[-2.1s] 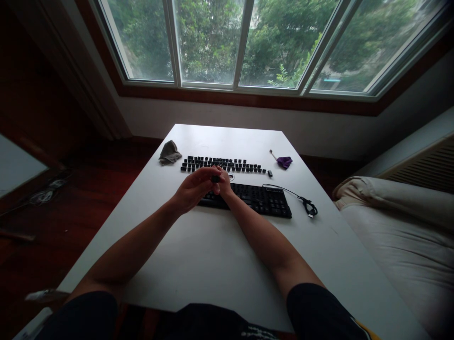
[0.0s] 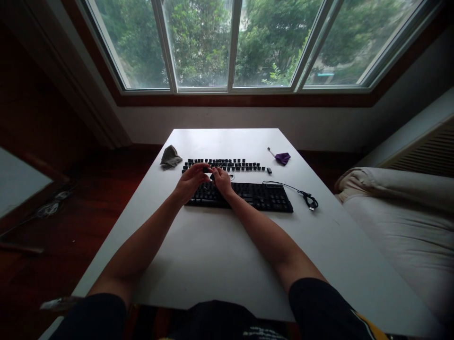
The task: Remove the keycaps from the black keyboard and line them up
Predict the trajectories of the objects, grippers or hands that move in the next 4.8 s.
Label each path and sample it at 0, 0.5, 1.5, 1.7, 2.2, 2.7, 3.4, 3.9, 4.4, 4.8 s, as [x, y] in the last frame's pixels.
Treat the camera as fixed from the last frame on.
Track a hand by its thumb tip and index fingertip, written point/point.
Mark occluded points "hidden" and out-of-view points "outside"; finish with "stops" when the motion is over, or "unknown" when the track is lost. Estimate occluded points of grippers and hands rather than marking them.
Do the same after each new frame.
black-handled wire keycap puller: [212, 176] [212, 176] [212, 176] [212, 177] [212, 176] [212, 175] [213, 175] [210, 174] [203, 180] [206, 180]
black keycap: [209, 170] [208, 171] [207, 171] [204, 170] [196, 169] [198, 170] [197, 171] hidden hidden hidden
left hand: [205, 173]/[208, 167] [204, 174]/[207, 167] [204, 175]/[206, 169] [201, 173]/[203, 167] [196, 171]/[198, 166] [198, 172]/[201, 169] [198, 173]/[199, 170] [199, 175]/[201, 174] [203, 183]/[203, 183] [201, 185]/[205, 184]
right hand: [213, 168]/[213, 175] [213, 168]/[213, 176] [213, 168]/[214, 176] [213, 168]/[214, 176] [213, 168]/[215, 176] [214, 168]/[215, 176] [213, 168]/[215, 176] [207, 173]/[212, 179] [202, 185]/[203, 186] [203, 184]/[205, 185]

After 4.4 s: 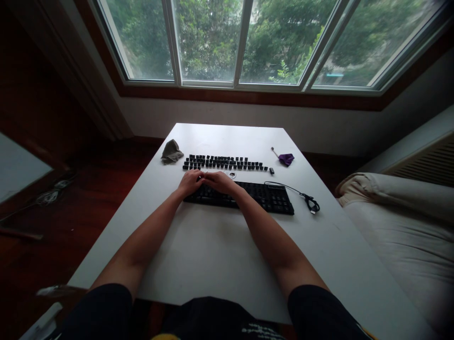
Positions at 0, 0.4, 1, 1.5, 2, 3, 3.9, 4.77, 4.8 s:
black-handled wire keycap puller: [204, 177] [207, 177] [216, 174] [216, 174] [217, 173] [222, 170] stops
black keycap: hidden hidden hidden [213, 182] [213, 181] [202, 171] [203, 166] stops
left hand: [204, 180]/[204, 180] [202, 182]/[206, 181] [208, 191]/[210, 187] [211, 184]/[211, 181] [212, 186]/[212, 182] [204, 173]/[204, 171] stops
right hand: [203, 182]/[204, 183] [205, 181]/[207, 182] [214, 169]/[216, 174] [215, 169]/[218, 172] [217, 167]/[219, 173] stops

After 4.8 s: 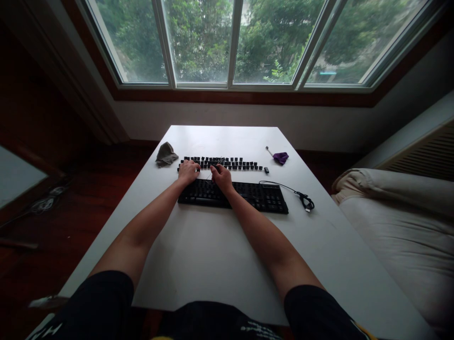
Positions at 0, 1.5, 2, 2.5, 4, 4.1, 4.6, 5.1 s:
black-handled wire keycap puller: [214, 169] [213, 172] [213, 172] [214, 172] [208, 182] [208, 182] [216, 177] [213, 180]
left hand: [199, 172]/[200, 170] [197, 172]/[200, 170] [198, 172]/[201, 170] [200, 172]/[202, 171] [204, 188]/[206, 186] stops
right hand: [212, 167]/[214, 172] [214, 165]/[214, 174] [213, 165]/[214, 174] [216, 164]/[214, 174] [205, 186]/[208, 188] [206, 187]/[209, 188] [212, 180]/[214, 182] [211, 183]/[212, 184]

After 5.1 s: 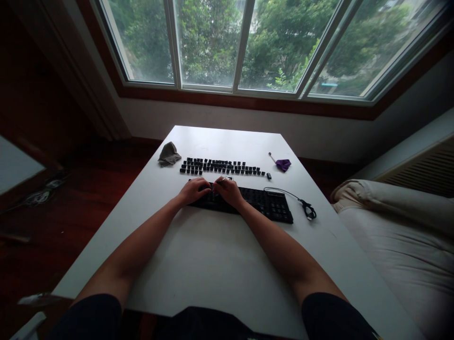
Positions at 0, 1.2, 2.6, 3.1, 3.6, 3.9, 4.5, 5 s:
black keycap: [211, 187] [207, 186] [204, 170] [205, 171] [205, 171] hidden hidden hidden
left hand: [210, 191]/[210, 188] [206, 188]/[208, 189] [205, 174]/[208, 172] [206, 175]/[208, 173] [205, 174]/[208, 172] [207, 175]/[209, 174] [211, 191]/[212, 188] [207, 189]/[207, 186]
right hand: [214, 185]/[215, 187] [211, 193]/[210, 192] [211, 191]/[211, 191] [211, 192]/[211, 192] [210, 192]/[212, 191] [221, 180]/[219, 179] stops

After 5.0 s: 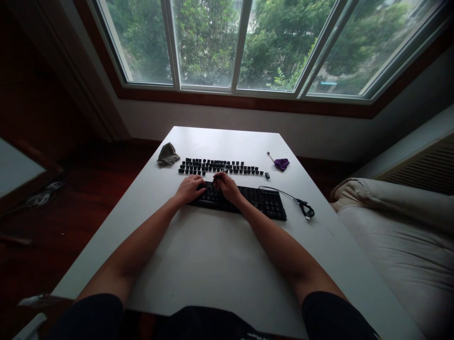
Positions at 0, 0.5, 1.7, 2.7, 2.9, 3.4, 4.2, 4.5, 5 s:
black keycap: hidden hidden [214, 186] [214, 186] [214, 186] [214, 187] [206, 173] stops
left hand: [205, 189]/[205, 186] [204, 188]/[205, 186] [211, 191]/[213, 189] [210, 192]/[213, 183] [209, 192]/[215, 187] [212, 192]/[217, 189] [205, 177]/[208, 174] [208, 174]/[211, 172] [208, 175]/[210, 172]

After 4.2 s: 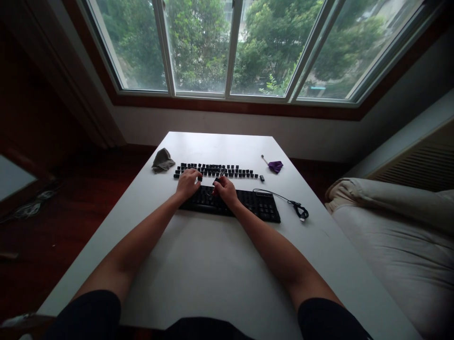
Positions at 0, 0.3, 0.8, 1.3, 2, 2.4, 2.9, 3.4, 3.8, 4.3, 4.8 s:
black-handled wire keycap puller: [216, 181] [216, 181] [217, 181] [217, 181] [210, 186] [208, 187] [208, 188] [210, 187] [213, 185] stops
left hand: [199, 181]/[202, 179] [203, 179]/[205, 176] [203, 179]/[205, 177] [203, 181]/[206, 179] [202, 195]/[206, 195] [203, 195]/[205, 195] [207, 202]/[209, 199] [210, 199]/[211, 196] [209, 197]/[210, 194] [207, 195]/[209, 186] [207, 197]/[212, 191]
right hand: [214, 182]/[217, 183] [214, 182]/[217, 183] [214, 183]/[216, 183] [216, 181]/[217, 183] [210, 186]/[210, 186] [209, 193]/[211, 194] [210, 194]/[209, 195] [211, 191]/[210, 192] [213, 187]/[212, 187] [214, 183]/[216, 186] [214, 183]/[216, 186]

